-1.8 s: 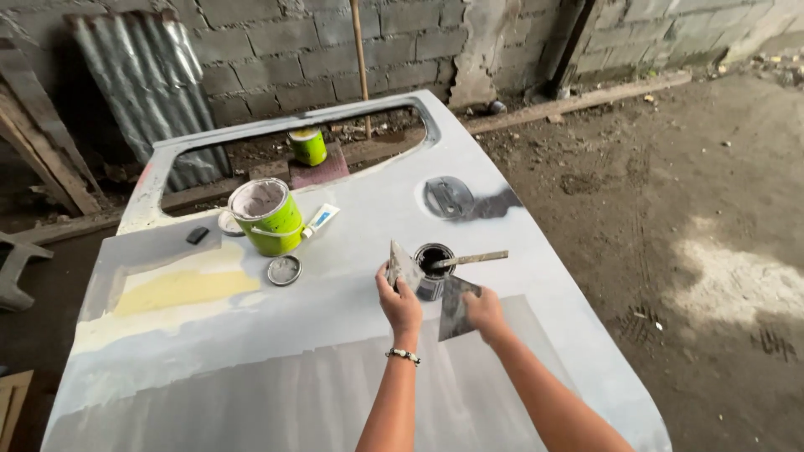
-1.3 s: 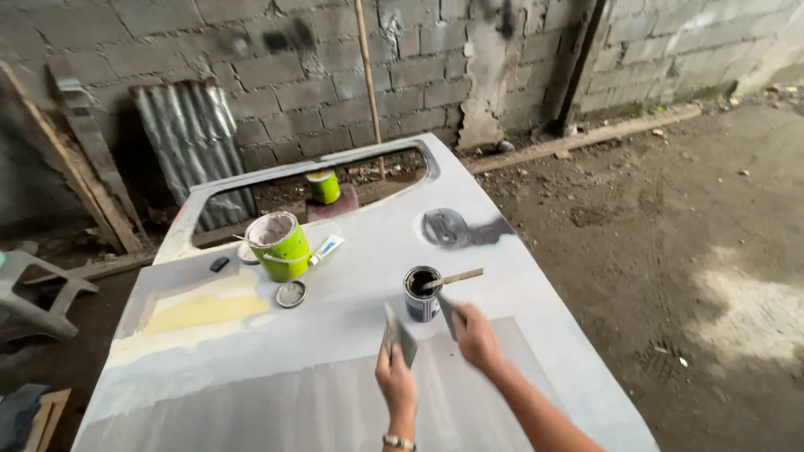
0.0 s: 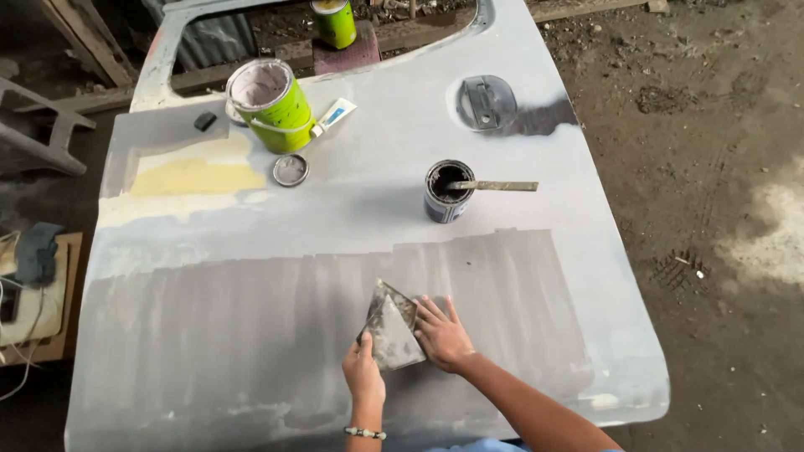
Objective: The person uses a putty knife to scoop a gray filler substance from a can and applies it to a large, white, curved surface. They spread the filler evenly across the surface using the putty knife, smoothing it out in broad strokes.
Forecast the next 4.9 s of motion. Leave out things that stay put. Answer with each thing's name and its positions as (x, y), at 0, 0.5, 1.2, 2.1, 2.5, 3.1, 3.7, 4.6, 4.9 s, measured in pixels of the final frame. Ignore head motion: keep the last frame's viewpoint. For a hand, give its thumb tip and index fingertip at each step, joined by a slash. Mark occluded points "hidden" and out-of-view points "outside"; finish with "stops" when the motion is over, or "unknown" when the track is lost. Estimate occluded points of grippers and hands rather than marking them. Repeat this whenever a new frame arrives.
mottled gray metal putty scraper: (393, 339) (428, 321) (466, 381) (512, 433) (482, 414) (414, 451) outside outside outside
dark metal putty scraper: (401, 305) (444, 290) (483, 349) (534, 387) (498, 432) outside outside outside outside
left hand: (366, 333)/(378, 332) (401, 306)/(412, 307) (438, 366)/(447, 360) (482, 423)/(486, 418) (488, 426)/(481, 421) outside/(417, 419) outside outside outside
right hand: (425, 322)/(423, 306) (552, 263)/(583, 242) (595, 334)/(624, 319) (545, 390)/(531, 371) outside/(499, 431) outside/(421, 446) outside outside outside

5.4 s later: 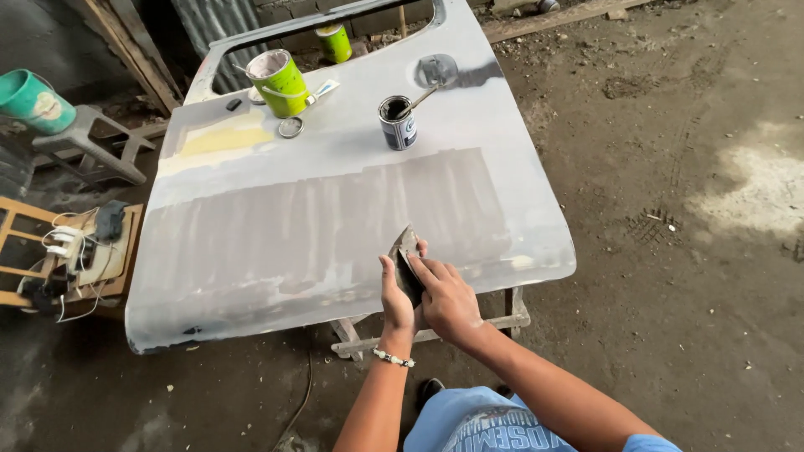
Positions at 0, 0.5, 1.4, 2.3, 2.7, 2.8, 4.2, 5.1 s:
mottled gray metal putty scraper: (402, 256) (423, 274) (456, 269) (474, 268) (477, 281) (479, 282) (519, 298) (440, 320)
dark metal putty scraper: (411, 279) (441, 302) (465, 286) (473, 304) (486, 305) (483, 313) (535, 302) (438, 353)
left hand: (378, 257)/(413, 239) (397, 268)/(431, 253) (444, 268)/(467, 250) (449, 265)/(475, 243) (468, 282)/(489, 268) (467, 286)/(485, 270) (515, 306)/(502, 305) (445, 312)/(467, 318)
right hand: (430, 292)/(412, 256) (473, 325)/(444, 290) (482, 291)/(472, 250) (493, 327)/(477, 287) (507, 312)/(491, 272) (507, 320)/(489, 282) (541, 300)/(538, 285) (473, 362)/(433, 344)

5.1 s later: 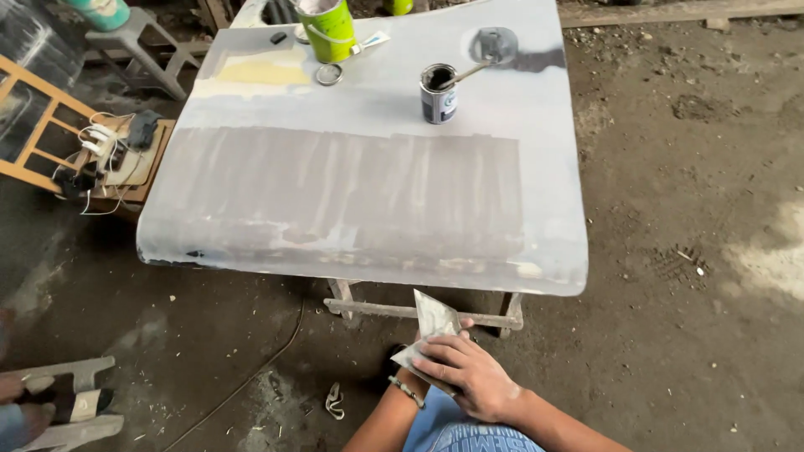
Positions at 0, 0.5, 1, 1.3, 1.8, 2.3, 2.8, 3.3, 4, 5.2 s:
mottled gray metal putty scraper: (433, 320) (372, 319) (345, 311) (343, 311) (351, 301) (353, 305) (362, 296) (359, 291) (381, 293) (424, 275)
dark metal putty scraper: (421, 360) (432, 268) (428, 257) (439, 254) (427, 274) (395, 296) (357, 264) (354, 256) (382, 257) (490, 273)
left hand: (439, 314)/(461, 325) (369, 304)/(376, 318) (343, 286)/(350, 300) (345, 287)/(352, 299) (353, 277)/(356, 291) (349, 278)/(356, 289) (346, 278)/(352, 284) (341, 271)/(349, 277) (364, 271)/(368, 279) (405, 253)/(415, 258)
right hand: (454, 378)/(418, 352) (437, 258)/(448, 259) (428, 248)/(440, 250) (437, 247)/(451, 248) (431, 270)/(443, 269) (404, 291)/(413, 287) (432, 258)/(437, 257) (374, 279)/(371, 262) (459, 263)/(472, 246) (517, 264)/(524, 263)

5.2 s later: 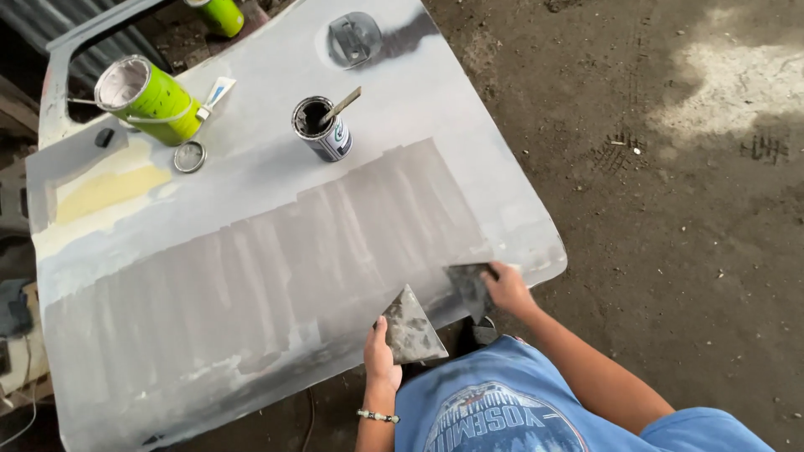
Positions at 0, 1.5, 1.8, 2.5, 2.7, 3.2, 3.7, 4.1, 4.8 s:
mottled gray metal putty scraper: (411, 330) (400, 331) (389, 338) (386, 384) (375, 383) (371, 378) (368, 371) (366, 362) (371, 290)
dark metal putty scraper: (470, 286) (452, 288) (432, 300) (394, 349) (386, 344) (388, 337) (379, 328) (363, 321) (380, 281)
left hand: (380, 319)/(392, 315) (381, 323)/(385, 319) (370, 328)/(375, 323) (373, 376)/(371, 366) (365, 377)/(359, 373) (359, 364)/(363, 363) (347, 357)/(355, 351) (346, 349)/(349, 353) (369, 298)/(366, 285)
right hand: (491, 267)/(496, 259) (474, 264)/(478, 251) (450, 285)/(453, 270) (391, 325)/(392, 318) (422, 282)/(422, 288) (481, 258)/(493, 234) (361, 351)/(358, 321) (416, 267)/(421, 252) (390, 285)/(388, 280)

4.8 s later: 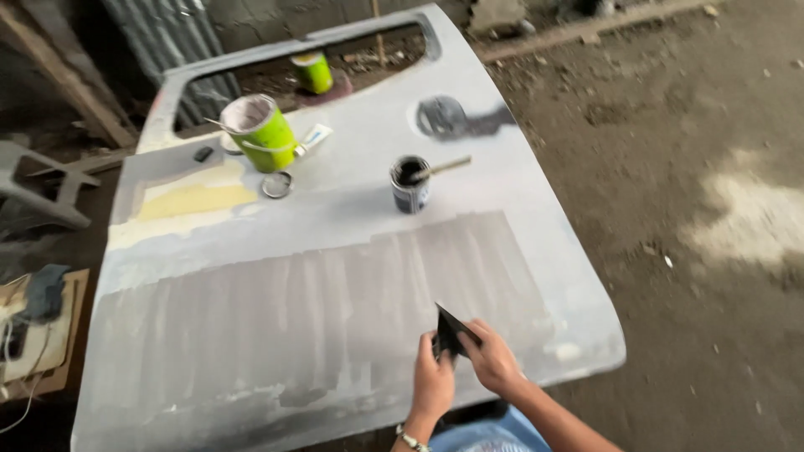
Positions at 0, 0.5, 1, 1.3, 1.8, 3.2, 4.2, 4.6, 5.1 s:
mottled gray metal putty scraper: (438, 339) (428, 297) (430, 289) (424, 303) (415, 328) (413, 285) (422, 260) (421, 256) (410, 225)
dark metal putty scraper: (454, 331) (478, 296) (444, 297) (434, 301) (462, 291) (491, 209) (454, 188) (481, 195) (492, 201)
flat wooden stir stick: (442, 167) (442, 167) (442, 167) (442, 167) (442, 167) (442, 162) (424, 142) (443, 155) (455, 155)
left hand: (436, 347)/(433, 333) (412, 296)/(414, 285) (403, 281)/(430, 260) (411, 290)/(431, 271) (396, 307)/(425, 301) (392, 281)/(397, 275) (405, 253)/(414, 252) (403, 247)/(412, 247) (390, 218)/(397, 216)
right hand: (465, 338)/(461, 332) (489, 291)/(481, 291) (469, 314)/(449, 288) (449, 312)/(435, 285) (459, 271)/(456, 275) (472, 166)/(468, 177) (438, 151)/(437, 153) (467, 156)/(457, 163) (487, 159)/(475, 163)

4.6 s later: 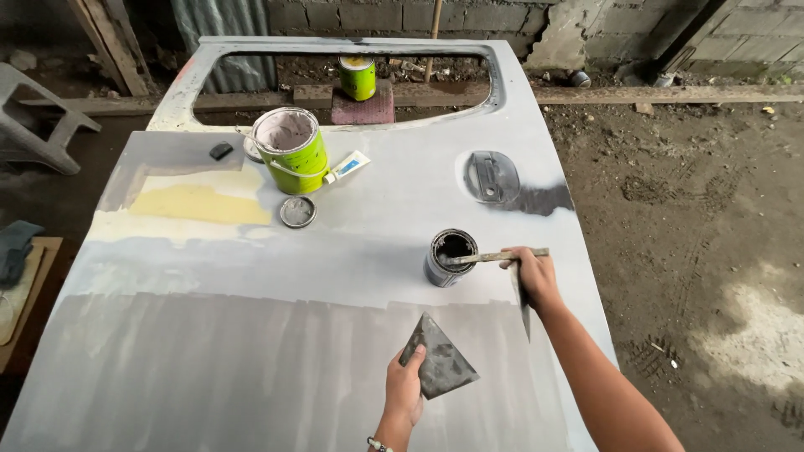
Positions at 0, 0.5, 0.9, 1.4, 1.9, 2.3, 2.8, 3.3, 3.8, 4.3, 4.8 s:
mottled gray metal putty scraper: (438, 359) (432, 312) (434, 292) (441, 268) (439, 268) (440, 270) (437, 277) (447, 269) (482, 360) (491, 370) outside
dark metal putty scraper: (523, 301) (534, 315) (542, 321) (542, 360) (525, 407) (536, 389) (497, 312) (495, 394) (529, 350) outside outside
flat wooden stir stick: (495, 256) (510, 263) (517, 265) (516, 289) (497, 334) (522, 321) (500, 265) (504, 275) stops
left hand: (419, 344)/(429, 342) (411, 301)/(418, 296) (410, 280)/(419, 276) (414, 255)/(428, 251) (413, 255)/(425, 255) (413, 257)/(423, 256) (410, 262)/(420, 261) (425, 251)/(434, 249) (469, 328)/(476, 334) (467, 356)/(472, 356) outside
right hand: (517, 252)/(502, 254) (541, 265)/(524, 261) (549, 271)/(531, 264) (543, 300)/(528, 287) (509, 368)/(498, 350) (528, 337)/(513, 321) (491, 267)/(494, 255) (511, 358)/(483, 368) (546, 344)/(520, 326) (541, 443)/(517, 443) outside

